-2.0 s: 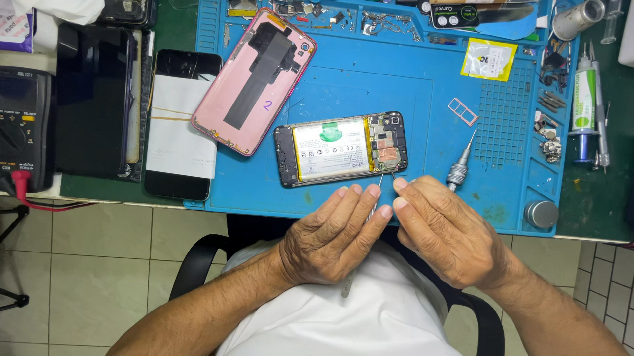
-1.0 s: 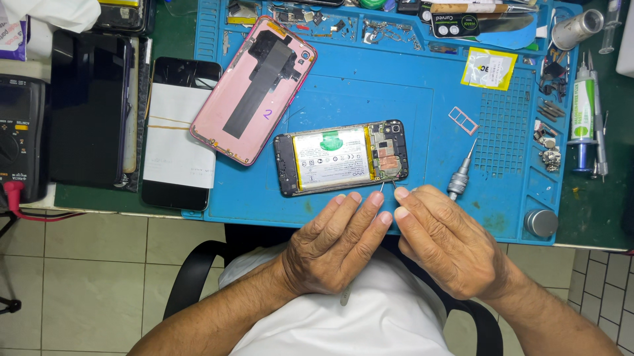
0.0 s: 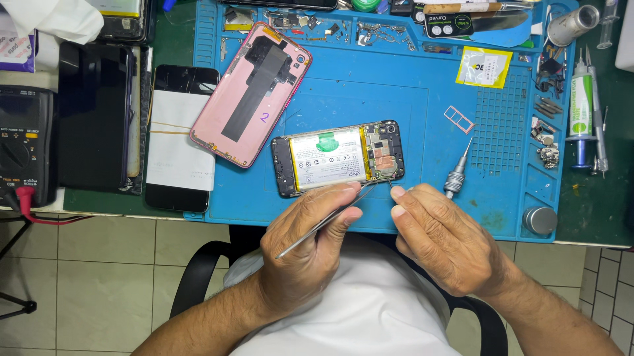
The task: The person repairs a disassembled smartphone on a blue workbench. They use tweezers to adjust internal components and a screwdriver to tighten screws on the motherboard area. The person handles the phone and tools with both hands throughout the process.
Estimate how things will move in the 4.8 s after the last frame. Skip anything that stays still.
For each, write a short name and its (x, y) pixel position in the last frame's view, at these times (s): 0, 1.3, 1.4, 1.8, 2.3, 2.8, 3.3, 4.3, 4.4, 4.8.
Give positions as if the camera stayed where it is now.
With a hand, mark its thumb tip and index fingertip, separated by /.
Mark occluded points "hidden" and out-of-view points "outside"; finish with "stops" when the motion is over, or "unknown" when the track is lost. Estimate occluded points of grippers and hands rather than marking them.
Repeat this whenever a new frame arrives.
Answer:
metal tweezers: (325, 221) (311, 185) (311, 185) (310, 183) (311, 189) (318, 198) (318, 198) (317, 186) (315, 184) (312, 178)
left hand: (354, 216)/(351, 193) (339, 179)/(341, 172) (340, 180)/(340, 173) (339, 178)/(340, 171) (339, 183)/(340, 177) (345, 194)/(348, 180) (346, 192)/(349, 181) (344, 179)/(344, 171) (342, 177)/(342, 168) (342, 173)/(340, 168)

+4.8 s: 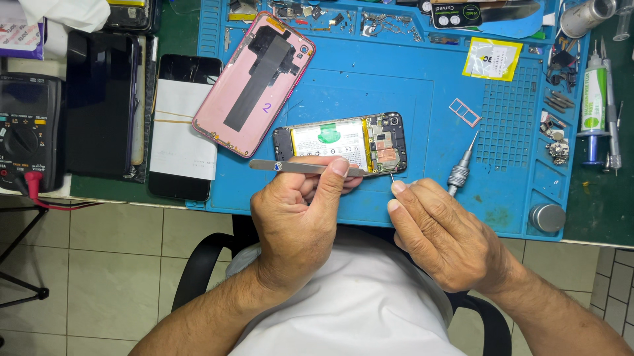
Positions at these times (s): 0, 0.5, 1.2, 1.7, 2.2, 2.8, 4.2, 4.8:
metal tweezers: (312, 168) (317, 187) (317, 162) (316, 160) (313, 158) (309, 159) (320, 193) (334, 222)
left hand: (342, 163)/(341, 159) (343, 183)/(345, 172) (343, 162)/(342, 160) (342, 159)/(339, 157) (340, 157)/(337, 155) (338, 157)/(337, 155) (350, 188)/(344, 176) (354, 219)/(353, 194)

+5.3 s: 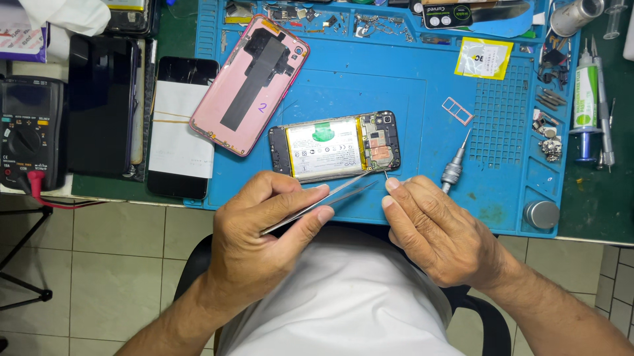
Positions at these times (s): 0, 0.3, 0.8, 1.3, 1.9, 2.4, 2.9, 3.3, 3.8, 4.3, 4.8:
metal tweezers: (319, 205) (336, 188) (345, 183) (344, 181) (348, 182) (352, 186) (357, 188) (347, 191) (333, 169) (352, 192) (357, 193)
left hand: (326, 213)/(321, 187) (310, 187)/(310, 191) (327, 188)/(323, 192) (327, 187)/(323, 191) (330, 189)/(314, 194) (342, 188)/(327, 215) (348, 192)/(331, 213) (337, 193)/(322, 206) (324, 169)/(308, 193) (341, 196)/(325, 218) (349, 201)/(332, 213)

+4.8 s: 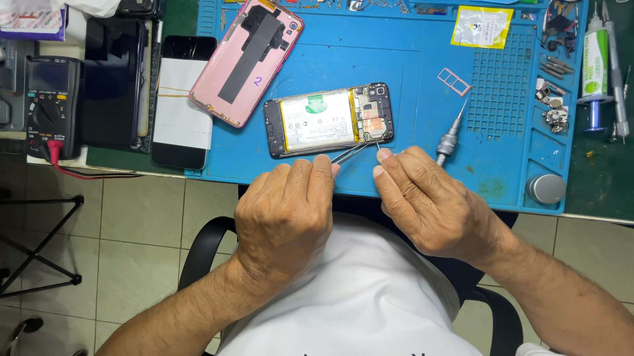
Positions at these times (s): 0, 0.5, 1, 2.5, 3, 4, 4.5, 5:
metal tweezers: (344, 156) (348, 157) (354, 155) (359, 156) (359, 156) (370, 157) (348, 149) (329, 106)
left hand: (334, 163)/(320, 177) (342, 165)/(322, 191) (346, 163)/(330, 186) (352, 165)/(337, 199) (354, 166)/(339, 200) (370, 173)/(363, 209) (341, 146)/(319, 176) (319, 106)/(302, 131)
right hand: (385, 190)/(380, 171) (389, 189)/(383, 174) (392, 185)/(387, 175) (397, 184)/(389, 176) (395, 189)/(389, 176) (397, 184)/(391, 178) (395, 186)/(390, 178) (388, 190)/(383, 173)

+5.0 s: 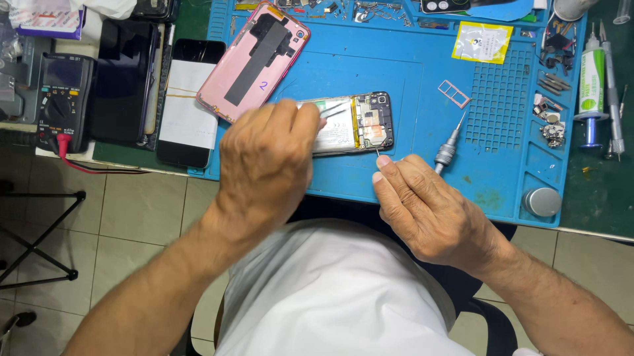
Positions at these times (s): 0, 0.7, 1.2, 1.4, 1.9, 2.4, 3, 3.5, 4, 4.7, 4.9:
opened smartphone with exposed battery: (332, 127) (337, 126) (344, 131) (358, 130) (392, 119) (359, 124) (331, 128) (334, 120) (320, 84) stops
metal tweezers: (330, 112) (359, 91) stops
thin silver precision screwdriver: (377, 152) (376, 155) (375, 157) (377, 154) (387, 145) (381, 146) (385, 155) (438, 179) (383, 146) (395, 132) (388, 152)
left hand: (320, 111)/(302, 134) (349, 159)/(322, 104) (343, 153)/(357, 96) (338, 140)/(356, 96) (359, 96)/(384, 84) (344, 143)/(361, 73) (345, 160)/(353, 81) (354, 145)/(368, 105) (336, 85)/(364, 78) (329, 83)/(365, 67) (332, 80)/(359, 70)
right hand: (384, 195)/(380, 178) (375, 199)/(373, 179) (376, 198)/(372, 183) (377, 194)/(374, 179) (387, 190)/(384, 172) (384, 188)/(377, 171) (395, 201)/(384, 181) (433, 183)/(444, 159) (380, 140)/(391, 93) (388, 148)/(407, 89) (388, 146)/(410, 108)

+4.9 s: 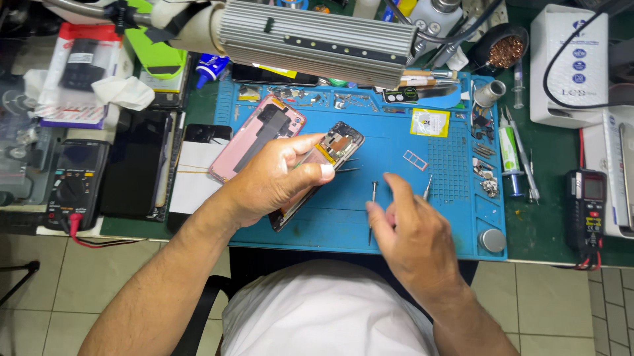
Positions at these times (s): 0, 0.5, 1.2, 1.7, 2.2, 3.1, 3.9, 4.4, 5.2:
opened smartphone with exposed battery: (319, 166) (312, 149) (299, 147) (302, 150) (305, 155) (307, 156) (311, 163) (288, 161) (320, 187)
metal tweezers: (347, 165) (347, 165) (383, 144) (432, 135) (423, 121) (417, 120) (409, 152) (401, 163) (391, 159)
left hand: (332, 169)/(348, 156) (326, 154)/(345, 132) (314, 153)/(326, 115) (317, 158)/(335, 137) (317, 159)/(334, 149) (318, 163)/(335, 155) (331, 183)/(326, 131) (311, 177)/(287, 118) (326, 210)/(315, 148)
right hand: (371, 208)/(386, 178) (413, 201)/(427, 184) (401, 174)/(392, 143) (391, 140)/(389, 136) (378, 130)/(377, 123) (371, 131)/(370, 127) (400, 178)/(402, 184) (407, 186)/(409, 177) (364, 189)/(364, 192)

